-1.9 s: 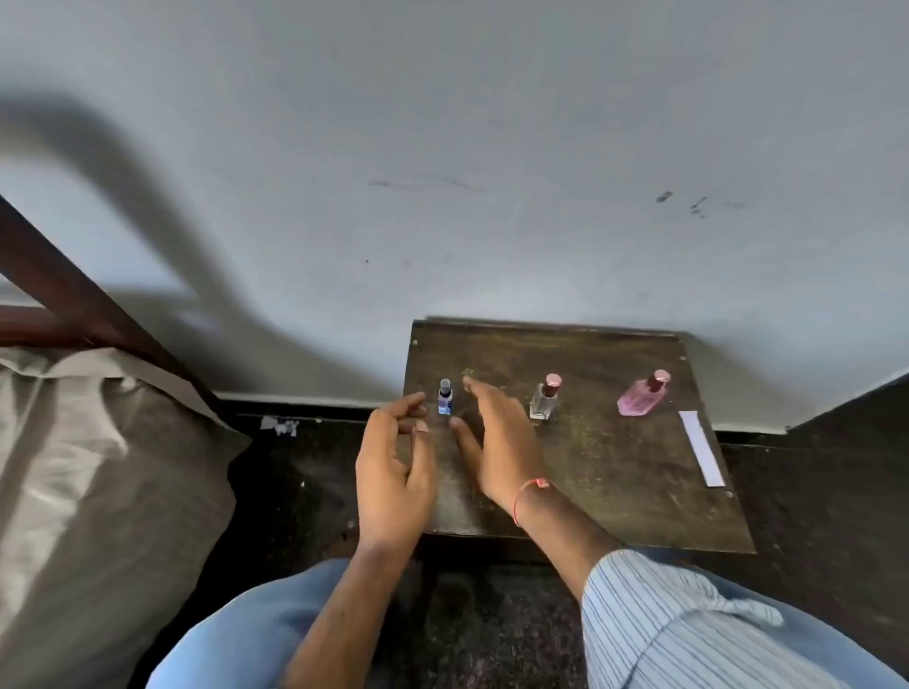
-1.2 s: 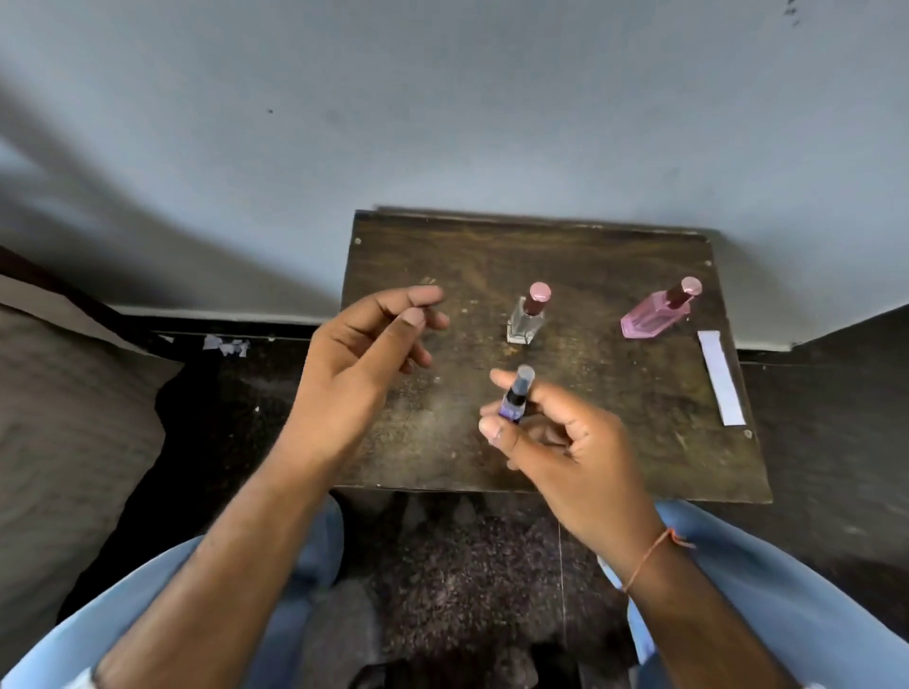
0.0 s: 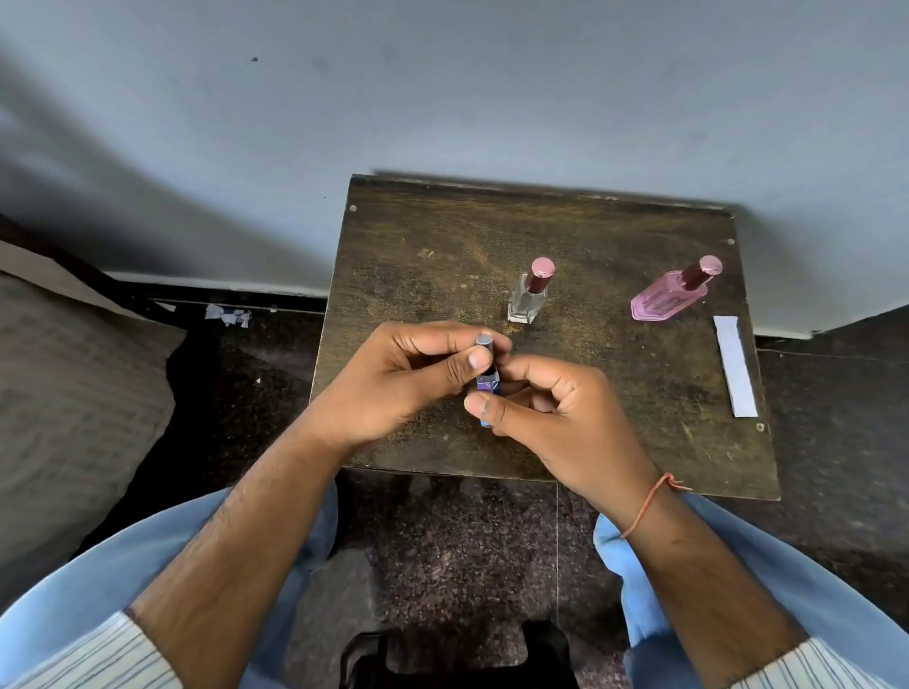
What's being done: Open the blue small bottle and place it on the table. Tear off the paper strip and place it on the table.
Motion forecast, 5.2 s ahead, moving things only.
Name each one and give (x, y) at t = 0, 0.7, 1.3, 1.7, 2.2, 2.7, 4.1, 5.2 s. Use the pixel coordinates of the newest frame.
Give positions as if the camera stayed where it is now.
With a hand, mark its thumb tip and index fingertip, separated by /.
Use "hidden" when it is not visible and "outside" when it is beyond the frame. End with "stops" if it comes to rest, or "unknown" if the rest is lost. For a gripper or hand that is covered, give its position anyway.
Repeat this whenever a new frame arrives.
small blue spray bottle: (487, 381) (526, 381) (535, 387) (520, 407) (511, 396) (527, 372) (535, 392) (535, 392)
small clear bottle cap: (484, 344) (526, 337) (535, 342) (517, 348) (471, 286) (458, 336) hidden hidden
stack of white paper strips: (736, 367) (736, 367) (736, 367) (736, 367) (736, 367) (736, 367) (736, 367) (711, 283)
left hand: (475, 358)/(503, 338) (520, 341)/(541, 336) (529, 352)/(550, 347) (508, 354)/(534, 358) (466, 299)/(487, 297) (465, 348)/(466, 323) (484, 325)/(480, 350) (541, 346)/(546, 348)
right hand: (475, 400)/(474, 378) (513, 389)/(516, 376) (522, 397)/(527, 388) (512, 416)/(504, 405) (500, 411)/(504, 398) (514, 391)/(520, 363) (663, 368)/(680, 353) (681, 334)/(694, 301)

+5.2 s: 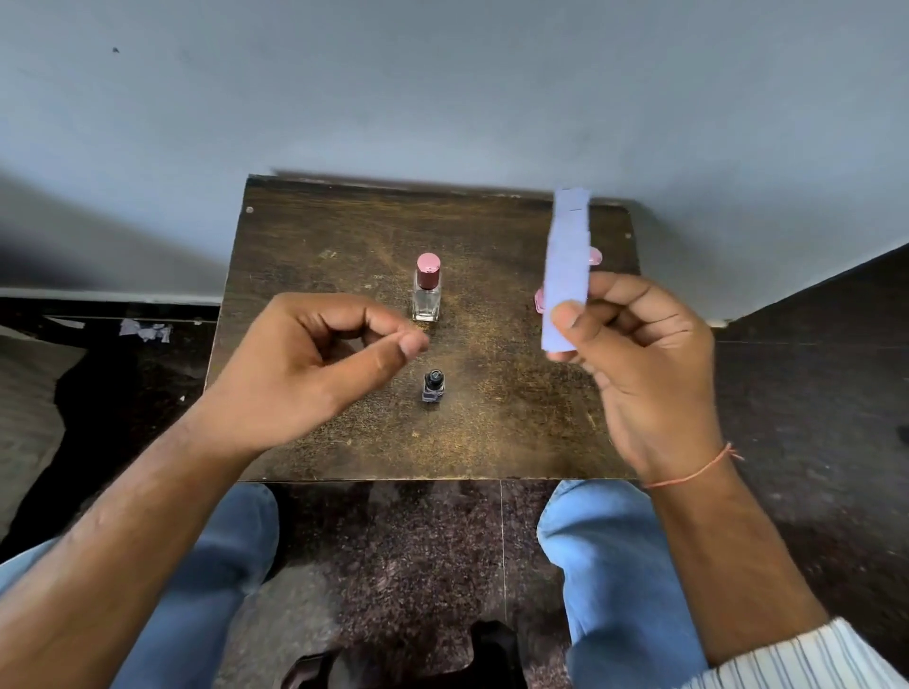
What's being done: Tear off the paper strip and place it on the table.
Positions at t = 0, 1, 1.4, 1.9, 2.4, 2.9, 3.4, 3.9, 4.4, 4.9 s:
stack of white paper strips: (567, 270) (450, 329) (452, 329) (452, 327) (443, 331) (447, 322) (461, 326) (464, 323) (441, 326) (437, 331)
left hand: (410, 340)/(422, 342) (424, 362)/(449, 347) (427, 365)/(451, 347) (423, 364)/(450, 347) (425, 354)/(448, 343) (427, 340)/(442, 344) (426, 364)/(447, 337) (427, 366)/(446, 330) (423, 350)/(444, 330) (431, 346)/(444, 342)
right hand: (553, 322)/(567, 290) (463, 357)/(454, 329) (466, 358)/(455, 330) (466, 358)/(459, 333) (457, 365)/(456, 335) (465, 354)/(461, 327) (469, 362)/(453, 330) (475, 356)/(446, 327) (461, 355)/(452, 323) (456, 364)/(462, 327)

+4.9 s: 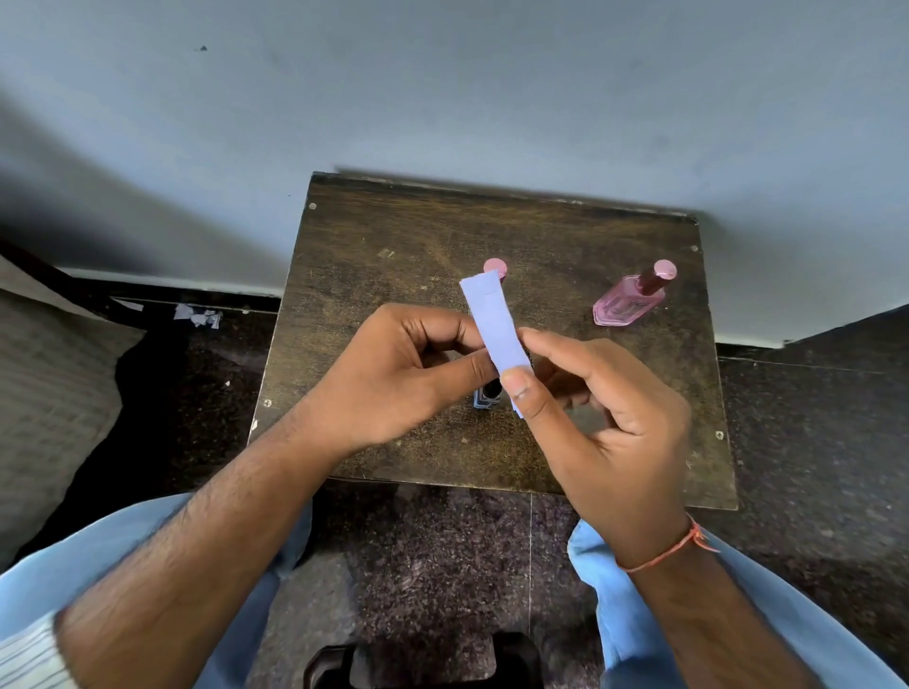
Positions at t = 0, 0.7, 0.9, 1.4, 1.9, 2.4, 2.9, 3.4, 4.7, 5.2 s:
stack of white paper strips: (500, 340) (538, 359) (528, 348) (525, 362) (544, 361) (530, 373) (520, 337) (467, 366) (558, 410) (689, 390)
single paper strip with printed back: hidden (522, 385) (515, 382) (502, 392) (508, 379) (494, 382) (492, 315) hidden (469, 322) (405, 303)
left hand: (496, 355)/(509, 352) (506, 388)/(523, 386) (513, 403)/(530, 394) (501, 373)/(531, 375) (493, 360)/(514, 353) (495, 348)/(503, 350) (465, 322)/(459, 315) (451, 302)/(472, 276) (467, 326)/(489, 300) (394, 252)/(461, 282)
right hand: (523, 375)/(532, 338) (551, 349)/(523, 367) (544, 359)/(513, 365) (538, 369)/(506, 364) (551, 354)/(517, 358) (538, 371)/(508, 371) (524, 347)/(527, 318) (464, 360)/(481, 326) (540, 394)/(511, 406) (664, 374)/(657, 388)

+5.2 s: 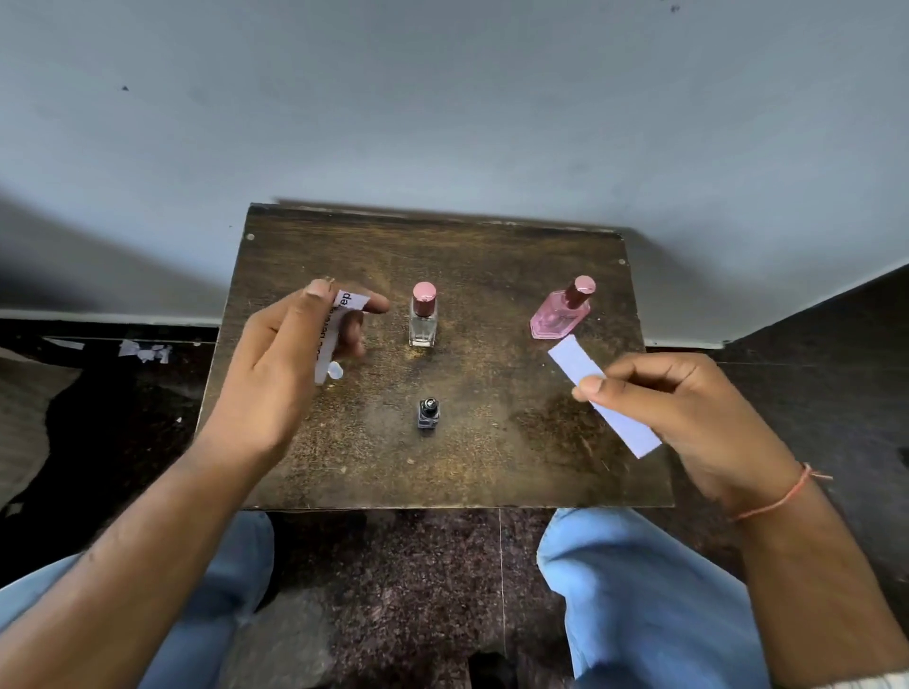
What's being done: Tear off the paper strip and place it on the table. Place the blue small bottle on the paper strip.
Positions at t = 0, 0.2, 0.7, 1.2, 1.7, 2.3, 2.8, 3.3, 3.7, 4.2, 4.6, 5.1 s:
small blue spray bottle: (428, 415) (428, 415) (428, 415) (428, 415) (427, 405) (462, 386) (489, 369) (513, 377) (486, 388) (466, 383) (467, 381) (479, 368)
stack of white paper strips: (605, 396) (637, 391) (624, 386) (615, 386) stops
single paper strip with printed back: (332, 330) (330, 353) (345, 350) (369, 356) (370, 375) (382, 388) (417, 392) (411, 392) stops
left hand: (319, 280)/(387, 306) (341, 311)/(383, 298) (341, 321)/(376, 300) (360, 334)/(376, 315) (365, 364)/(374, 318) (388, 383)/(388, 322) (417, 398)/(426, 362) (405, 375)/(413, 378) (405, 373)/(413, 376) (400, 372)/(408, 370) (400, 373)/(408, 373) (402, 375)/(407, 379)
right hand: (584, 383)/(582, 396) (616, 374)/(617, 391) (616, 373)/(634, 369) (474, 437)/(472, 373) (426, 411)/(423, 396) (454, 355)/(439, 373) (432, 366)/(438, 371) (499, 321)/(496, 392) (485, 320)/(451, 384) (457, 368)/(442, 354) (464, 365)/(438, 350) (451, 368)/(450, 351)

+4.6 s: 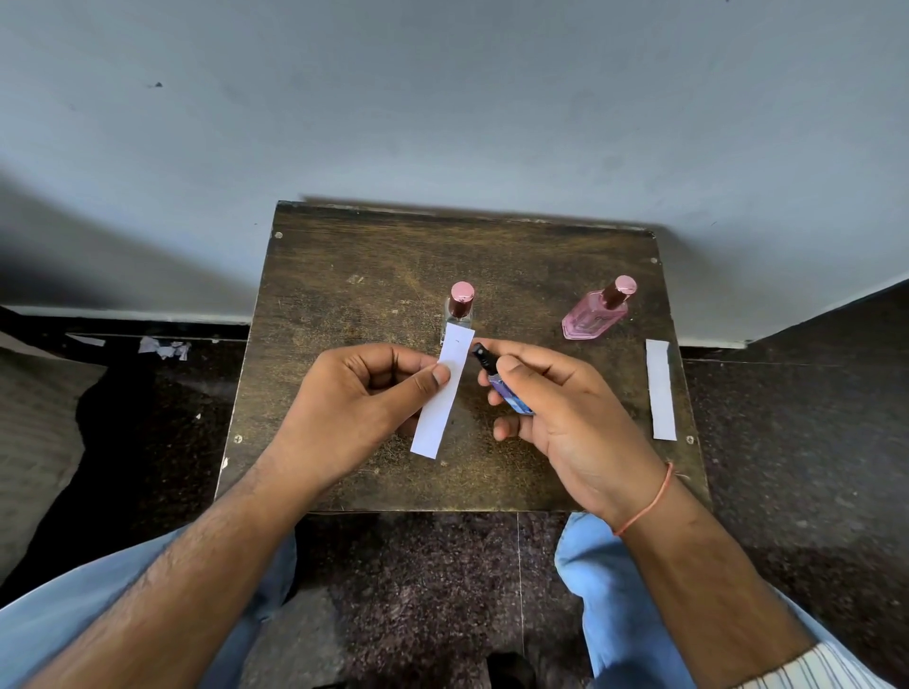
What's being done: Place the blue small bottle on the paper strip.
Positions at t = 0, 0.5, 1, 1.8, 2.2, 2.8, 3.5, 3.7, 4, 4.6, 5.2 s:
small blue spray bottle: (504, 384) (517, 370) (509, 368) (532, 376) (544, 380) (508, 401) (515, 400) (510, 399) (515, 397) (514, 387) (514, 400)
single paper strip with printed back: (442, 391) (442, 394) (448, 395) (462, 407) (458, 409) (456, 408) (453, 403) (452, 402) (451, 402) (445, 394) (448, 400)
left hand: (440, 375)/(446, 375) (439, 377)/(443, 380) (440, 378)/(446, 383) (457, 388)/(462, 390) (456, 388)/(459, 386) (456, 384)/(461, 380) (454, 382)/(461, 357) (454, 381)/(462, 351) (453, 384)/(461, 352) (443, 378)/(451, 347) (448, 384)/(459, 349)
right hand: (501, 367)/(475, 351) (489, 370)/(488, 352) (486, 366)/(475, 365) (505, 349)/(490, 327) (508, 349)/(501, 320) (493, 346)/(480, 319) (503, 356)/(463, 328) (495, 349)/(462, 332) (505, 349)/(469, 330) (501, 361)/(493, 365) (504, 355)/(476, 348)

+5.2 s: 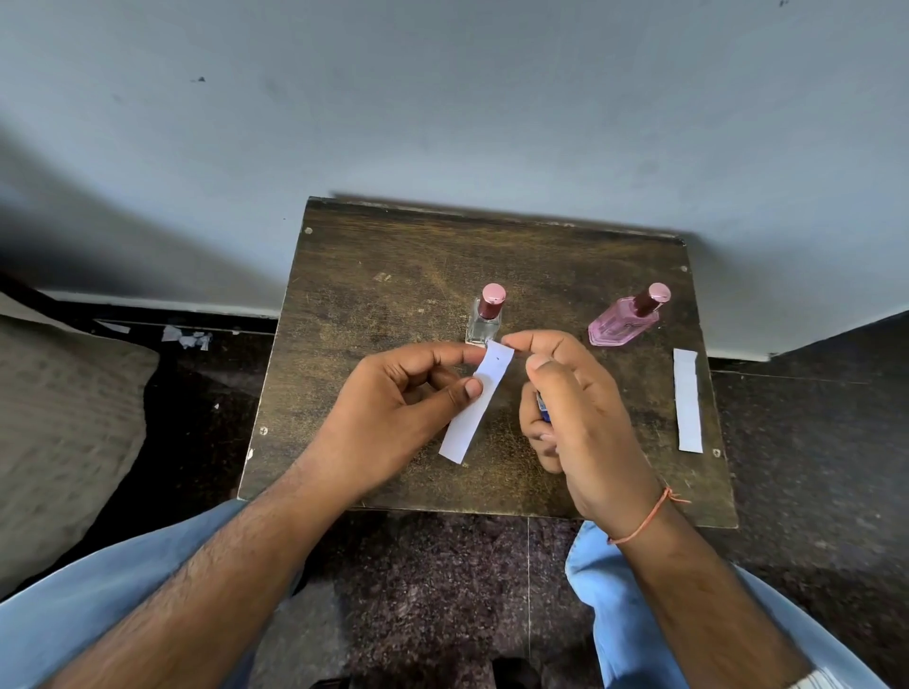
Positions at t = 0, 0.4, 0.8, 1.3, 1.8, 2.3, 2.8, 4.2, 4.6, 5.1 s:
small blue spray bottle: (543, 405) (532, 391) (508, 383) (461, 369) (436, 394) (424, 387) (451, 395) (463, 394) (463, 392) (446, 389)
small clear bottle cap: hidden hidden hidden hidden (388, 367) (388, 369) (412, 379) (420, 376) (410, 373) (389, 362)
single paper strip with printed back: (476, 402) (458, 394) (429, 390) (377, 379) (342, 349) (363, 352) (360, 363) stops
left hand: (476, 386)/(488, 351) (456, 380)/(469, 346) (432, 372)/(438, 341) (383, 385)/(395, 346) (353, 349)/(356, 294) (372, 357)/(375, 306) (373, 364)/(377, 306) (365, 345)/(373, 299) (412, 356)/(415, 356) (389, 348)/(389, 343)
right hand: (535, 359)/(505, 351) (478, 377)/(483, 380) (458, 372)/(458, 373) (415, 357)/(413, 361) (390, 381)/(403, 334) (384, 372)/(394, 347) (410, 384)/(418, 364) (418, 384)/(423, 365) (409, 378)/(417, 363) (392, 392)/(412, 353)

